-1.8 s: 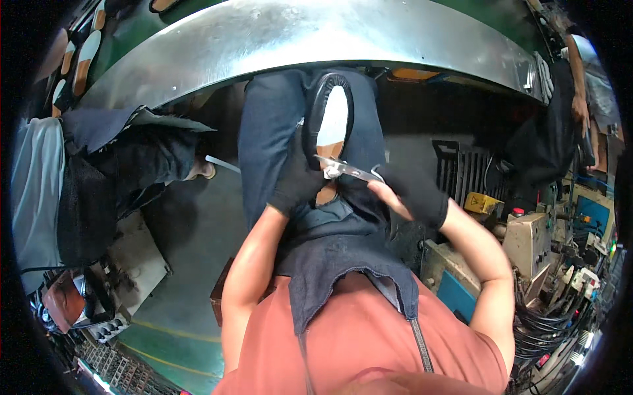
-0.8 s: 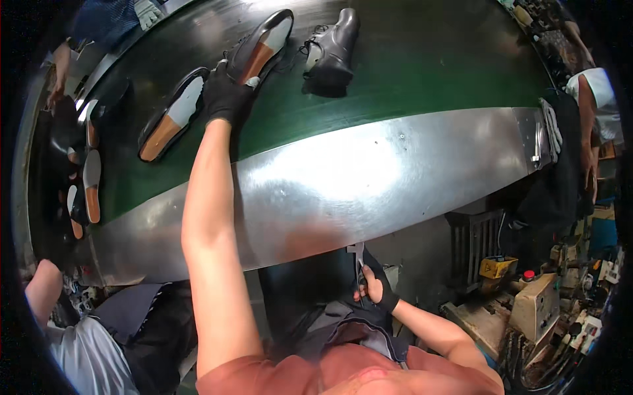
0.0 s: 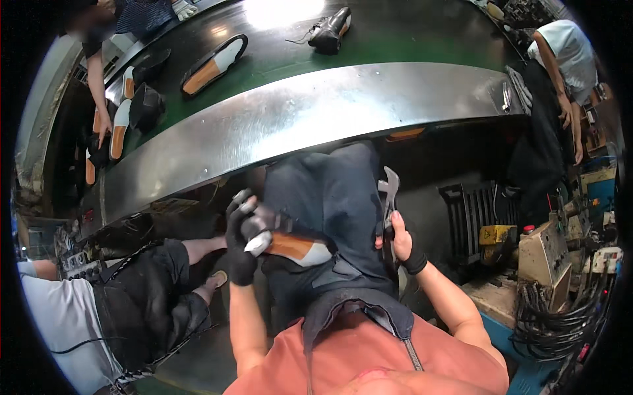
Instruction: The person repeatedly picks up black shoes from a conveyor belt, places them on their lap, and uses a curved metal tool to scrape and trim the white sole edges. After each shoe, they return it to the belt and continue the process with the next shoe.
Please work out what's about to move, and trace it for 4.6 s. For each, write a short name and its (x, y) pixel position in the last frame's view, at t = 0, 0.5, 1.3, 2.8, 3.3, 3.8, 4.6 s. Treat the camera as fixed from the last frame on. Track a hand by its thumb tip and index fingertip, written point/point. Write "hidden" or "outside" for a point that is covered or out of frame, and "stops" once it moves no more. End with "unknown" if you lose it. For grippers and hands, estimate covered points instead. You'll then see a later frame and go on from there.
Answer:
curved metal lasting pliers: (390, 209) (336, 222) (361, 296) (356, 196) (355, 209) (344, 217) (362, 234)
black shoe with white-tan sole: (289, 240) (314, 213) (312, 230) (327, 206) (331, 198) stops
left hand: (269, 232)/(252, 203) (286, 169)/(316, 167) (269, 234)/(324, 220) (330, 222)/(311, 207) (331, 206)/(310, 185) (338, 222)/(311, 193) (337, 225)/(322, 222)
right hand: (395, 213)/(377, 235) (346, 237)/(333, 249) (358, 304)/(353, 288) (362, 202)/(365, 212) (366, 214)/(376, 212) (353, 229)/(357, 223) (374, 238)/(382, 236)

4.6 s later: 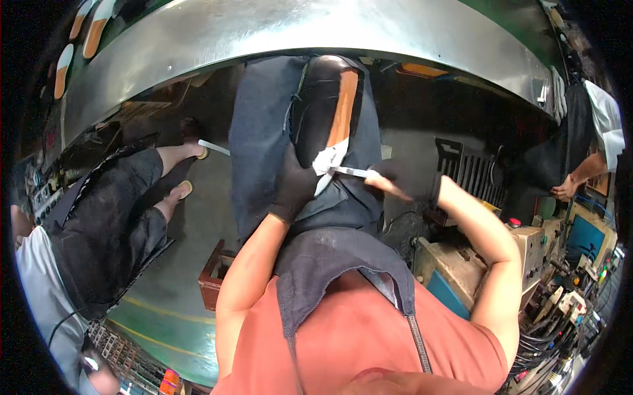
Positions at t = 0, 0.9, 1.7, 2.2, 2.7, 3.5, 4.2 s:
curved metal lasting pliers: (356, 173) (344, 181) (339, 180) (324, 197) (351, 159) (287, 220) (342, 155)
black shoe with white-tan sole: (329, 123) (326, 127) (353, 134) (319, 121) (328, 132) (336, 119) (333, 129)
left hand: (327, 155)/(308, 147) (328, 185)/(295, 146) (324, 171)/(312, 135) (303, 141)/(285, 115) (289, 117)/(305, 119) (329, 132)/(324, 104) (334, 169)/(316, 119)
right hand: (370, 184)/(378, 182) (360, 191)/(368, 181) (359, 191)/(371, 184) (346, 212)/(354, 202) (370, 174)/(378, 171) (325, 232)/(329, 207) (360, 170)/(379, 160)

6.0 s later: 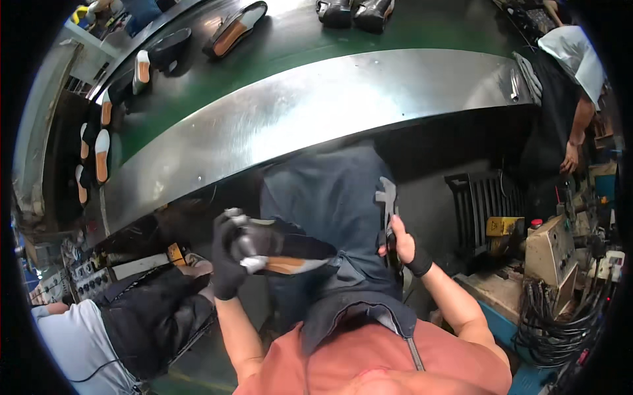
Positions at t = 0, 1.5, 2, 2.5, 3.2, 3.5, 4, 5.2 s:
curved metal lasting pliers: (389, 212) (350, 287) (351, 198) (358, 222) (362, 232) (324, 250) (335, 273) (355, 229)
black shoe with white-tan sole: (282, 249) (331, 249) (329, 210) (336, 206) stops
left hand: (266, 254)/(242, 218) (285, 209)/(314, 200) (325, 225)/(308, 210) (319, 195)/(315, 188) (334, 244)/(329, 232) (328, 239)/(325, 228) (339, 250)/(320, 227) (337, 247)/(323, 222)
right hand: (394, 218)/(382, 234) (350, 286)/(343, 272) (350, 204)/(356, 211) (367, 217)/(376, 240) (371, 241)/(376, 244) (348, 256)/(352, 248) (351, 277)/(356, 265) (369, 239)/(377, 236)

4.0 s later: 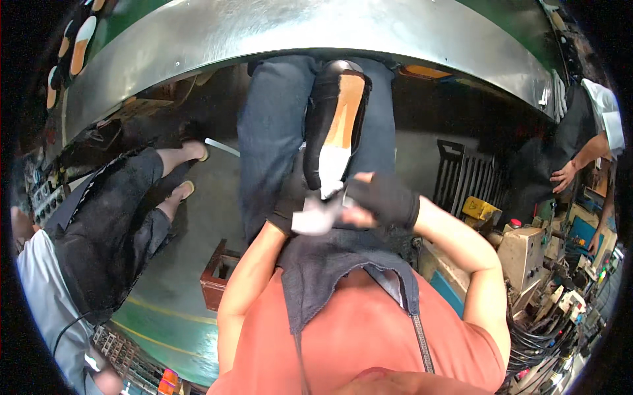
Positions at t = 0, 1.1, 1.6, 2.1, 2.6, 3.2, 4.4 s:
curved metal lasting pliers: (328, 210) (360, 162) (353, 160) (327, 208) (352, 151) (353, 166) (356, 131)
black shoe with white-tan sole: (335, 126) (330, 127) (323, 125) (316, 119) (328, 121) (330, 126) outside
left hand: (333, 182)/(315, 150) (330, 178)/(320, 145) (329, 154)/(323, 133) (313, 129)/(305, 107) (319, 115)/(332, 113) (348, 174)/(328, 117) outside
right hand: (349, 220)/(354, 206) (375, 178)/(382, 177) (369, 170)/(381, 163) (353, 203)/(355, 193) (369, 171)/(378, 169) (365, 197)/(382, 182) (363, 121)/(350, 141)

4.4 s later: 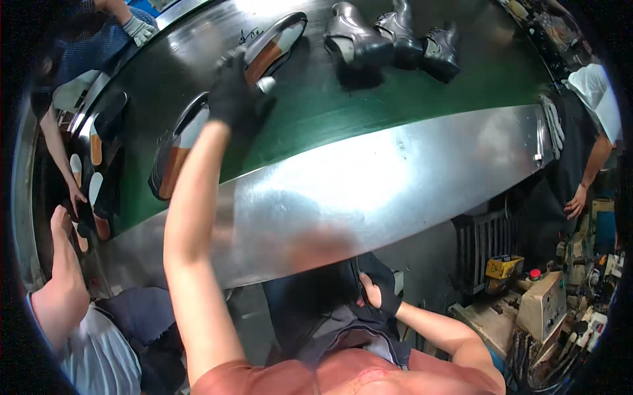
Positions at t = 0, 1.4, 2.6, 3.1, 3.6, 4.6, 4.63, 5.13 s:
curved metal lasting pliers: (358, 281) (345, 329) (362, 364) (364, 310) (369, 323) (357, 342) (347, 349) (339, 379)
black shoe with white-tan sole: (272, 49) (324, 342) (332, 350) (338, 321) (349, 317) (339, 290) (339, 289) (338, 309)
left hand: (269, 87)/(250, 65) (314, 309)/(323, 295) (298, 335)/(308, 303) (332, 323)/(318, 304) (344, 315)/(326, 295) (344, 318)/(332, 306) (346, 318)/(333, 305) (356, 342)/(329, 321)
right hand: (362, 275)/(356, 288) (353, 340)/(339, 343) (363, 368)/(366, 357) (371, 321)/(369, 315) (381, 326)/(385, 330) (369, 356)/(375, 346) (363, 363)/(369, 351) (355, 381)/(355, 368)

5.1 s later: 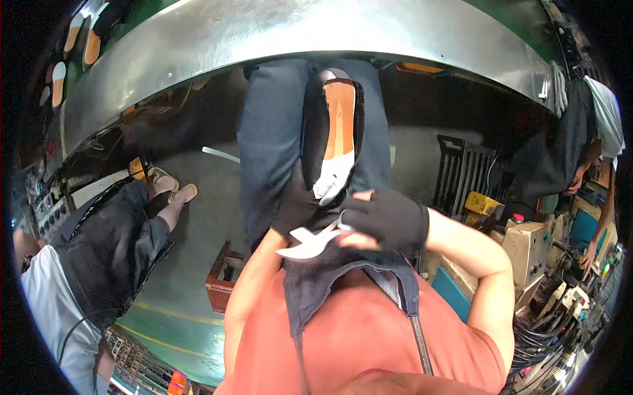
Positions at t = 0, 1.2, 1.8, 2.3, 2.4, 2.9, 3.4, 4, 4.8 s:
curved metal lasting pliers: (321, 238) (357, 179) (295, 242) (373, 187) (368, 179) (355, 135) (353, 137) (384, 170) (331, 191)
black shoe with white-tan sole: (333, 133) (317, 127) (321, 133) (317, 137) (318, 87) outside outside hidden hidden
black shoe with white-tan sole: outside outside outside outside outside outside outside (338, 149) (327, 156)
left hand: (343, 197)/(316, 153) (317, 160)/(291, 133) (324, 152)/(311, 121) (330, 164)/(313, 125) (318, 83)/(317, 72) outside outside (335, 105)/(336, 81) (303, 135)/(325, 118)
right hand: (346, 242)/(345, 222) (383, 188)/(389, 178) (331, 248)/(340, 226) (376, 198)/(370, 213) (371, 191)/(365, 208) (358, 141)/(358, 164) (360, 145)/(357, 164) (392, 189)/(374, 207) (331, 204)/(319, 189)

